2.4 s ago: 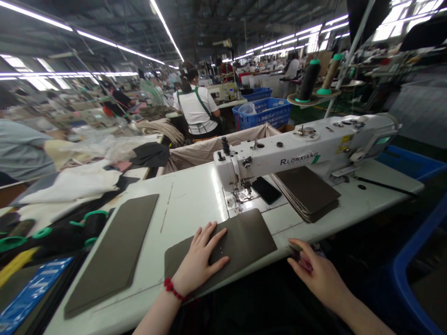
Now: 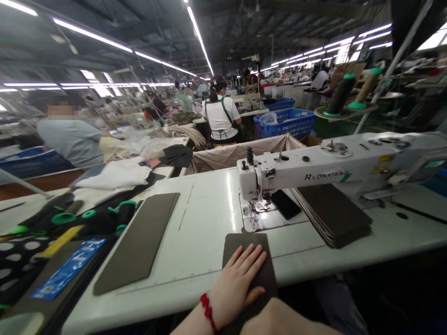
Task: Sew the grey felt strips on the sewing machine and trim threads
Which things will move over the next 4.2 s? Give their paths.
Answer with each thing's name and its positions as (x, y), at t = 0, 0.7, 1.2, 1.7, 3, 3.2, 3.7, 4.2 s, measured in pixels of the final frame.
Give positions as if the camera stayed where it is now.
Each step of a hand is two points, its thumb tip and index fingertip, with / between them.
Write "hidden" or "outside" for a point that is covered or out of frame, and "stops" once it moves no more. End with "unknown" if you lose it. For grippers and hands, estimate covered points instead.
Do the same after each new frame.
grey felt strip: (249, 284) (249, 267) (248, 263) (248, 261) (243, 239) (241, 232) (238, 213) (234, 202)
left hand: (264, 291)/(269, 256) (254, 241)/(256, 224) (252, 242)/(255, 225) (252, 240)/(255, 224) (246, 233)/(250, 220) stops

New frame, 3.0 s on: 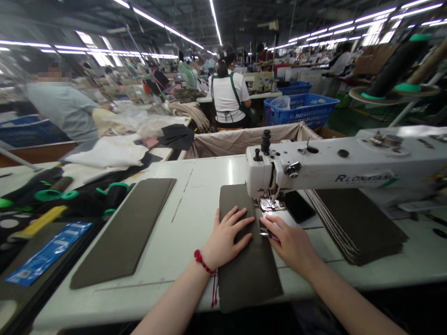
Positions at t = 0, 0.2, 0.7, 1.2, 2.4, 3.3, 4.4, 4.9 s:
grey felt strip: (244, 240) (243, 231) (240, 209) (236, 196) (234, 184) (238, 185) (238, 285) (255, 291)
thread snips: (270, 234) (270, 234) (270, 235) (270, 235) (270, 235) (271, 234) (332, 303) (319, 322)
left hand: (250, 235)/(255, 220) (249, 235)/(255, 220) (248, 234)/(255, 220) (248, 232)/(254, 218) (251, 230)/(252, 208) (250, 229)/(245, 206) (190, 273)/(217, 249) (279, 297)/(288, 265)
right hand: (273, 236)/(262, 220) (272, 236)/(262, 220) (273, 236)/(262, 220) (274, 236)/(262, 220) (274, 236)/(262, 221) (272, 236)/(263, 221) (331, 310)/(324, 305) (320, 328)/(321, 334)

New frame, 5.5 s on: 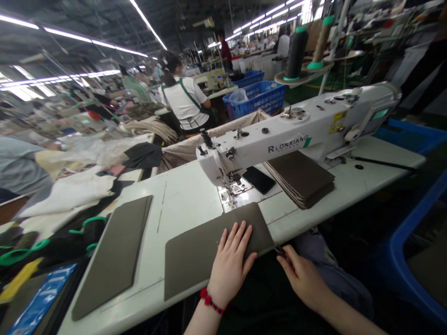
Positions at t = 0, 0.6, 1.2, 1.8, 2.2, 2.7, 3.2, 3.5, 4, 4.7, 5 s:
grey felt strip: (217, 248) (217, 247) (221, 247) (79, 232) (116, 247) (114, 253) stops
grey felt strip: (302, 175) (302, 175) (302, 175) (302, 175) (302, 175) (298, 175) (230, 259) (220, 248) (227, 245) stops
thread snips: (283, 254) (290, 249) (289, 214) (278, 255) (294, 231) (313, 204) (265, 207) (242, 209) stops
left hand: (254, 252)/(253, 227) (256, 259)/(253, 228) (164, 266)/(171, 260) outside (123, 275)/(131, 259) (172, 262)/(179, 244) (241, 263)/(245, 235) (221, 246)/(223, 225) (226, 232)/(229, 213) stops
right hand: (281, 259)/(281, 261) (284, 254)/(282, 247) (277, 221)/(283, 229) (267, 260)/(269, 263) unknown

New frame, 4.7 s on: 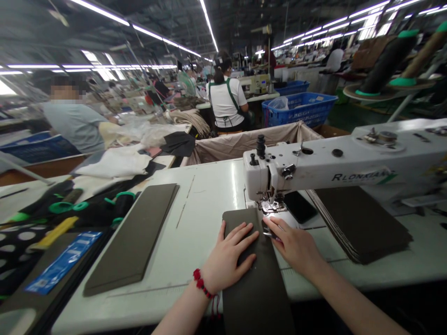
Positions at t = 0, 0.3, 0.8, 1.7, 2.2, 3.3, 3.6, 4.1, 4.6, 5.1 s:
grey felt strip: (252, 272) (252, 271) (251, 269) (247, 245) (243, 221) (236, 187) (235, 187) (235, 188) (235, 190) (209, 239)
thread snips: (272, 235) (272, 236) (273, 235) (273, 235) (272, 235) (274, 235) (274, 235) (274, 235) (275, 234) (289, 247)
left hand: (252, 256)/(260, 235) (252, 255)/(260, 234) (251, 253)/(260, 233) (249, 250)/(256, 231) (249, 250)/(256, 231) (253, 237)/(252, 214) (253, 236)/(251, 212) unknown
right hand: (276, 237)/(265, 220) (276, 237)/(265, 220) (275, 236)/(265, 220) (279, 237)/(266, 223) (279, 236)/(266, 223) (279, 237)/(266, 224) (279, 237)/(267, 224) (278, 236)/(266, 224) (279, 236)/(267, 219) (289, 249)/(281, 238)

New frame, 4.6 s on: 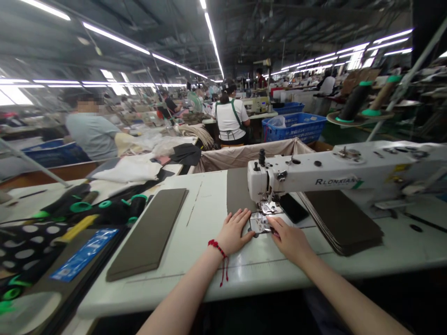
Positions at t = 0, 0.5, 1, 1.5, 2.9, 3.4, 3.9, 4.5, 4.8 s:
grey felt strip: (240, 193) (217, 233) (210, 265) (236, 265) (244, 262) (243, 262) (243, 262) (245, 265) (220, 298)
thread snips: (273, 231) (285, 240) (337, 307) (333, 309) (323, 297) (313, 289) (327, 285) (302, 280) (321, 282)
left hand: (255, 233)/(253, 212) (220, 244)/(222, 228) (230, 286)/(222, 255) (227, 304)/(249, 285) (215, 297)/(235, 275) (211, 298)/(232, 276) (211, 297)/(232, 274) (194, 305)/(211, 287) (156, 290)/(168, 272)
right hand: (276, 233)/(266, 218) (285, 241)/(278, 233) (325, 301)/(328, 311) (328, 307)/(327, 319) (319, 298)/(321, 304) (310, 291)/(312, 299) (324, 287)/(321, 289) (303, 284)/(291, 269) (307, 293)/(302, 285)

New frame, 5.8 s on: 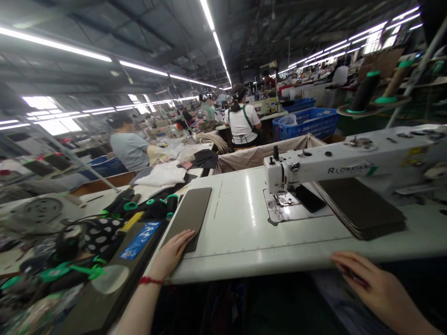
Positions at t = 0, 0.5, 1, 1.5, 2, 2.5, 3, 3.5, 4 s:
grey felt strip: (360, 204) (362, 200) (286, 263) (266, 250) (275, 241) (275, 241) (274, 238) (273, 238) hidden
thread snips: (353, 274) (376, 231) (322, 222) (285, 217) stops
left hand: (189, 242)/(195, 233) (245, 245)/(251, 238) (277, 243)/(264, 219) (266, 247)/(271, 228) (275, 232)/(280, 214) (277, 234)/(279, 214) (276, 231)/(279, 212) (272, 226)/(276, 211) unknown
right hand: (344, 271)/(332, 255) (383, 234)/(363, 219) unknown

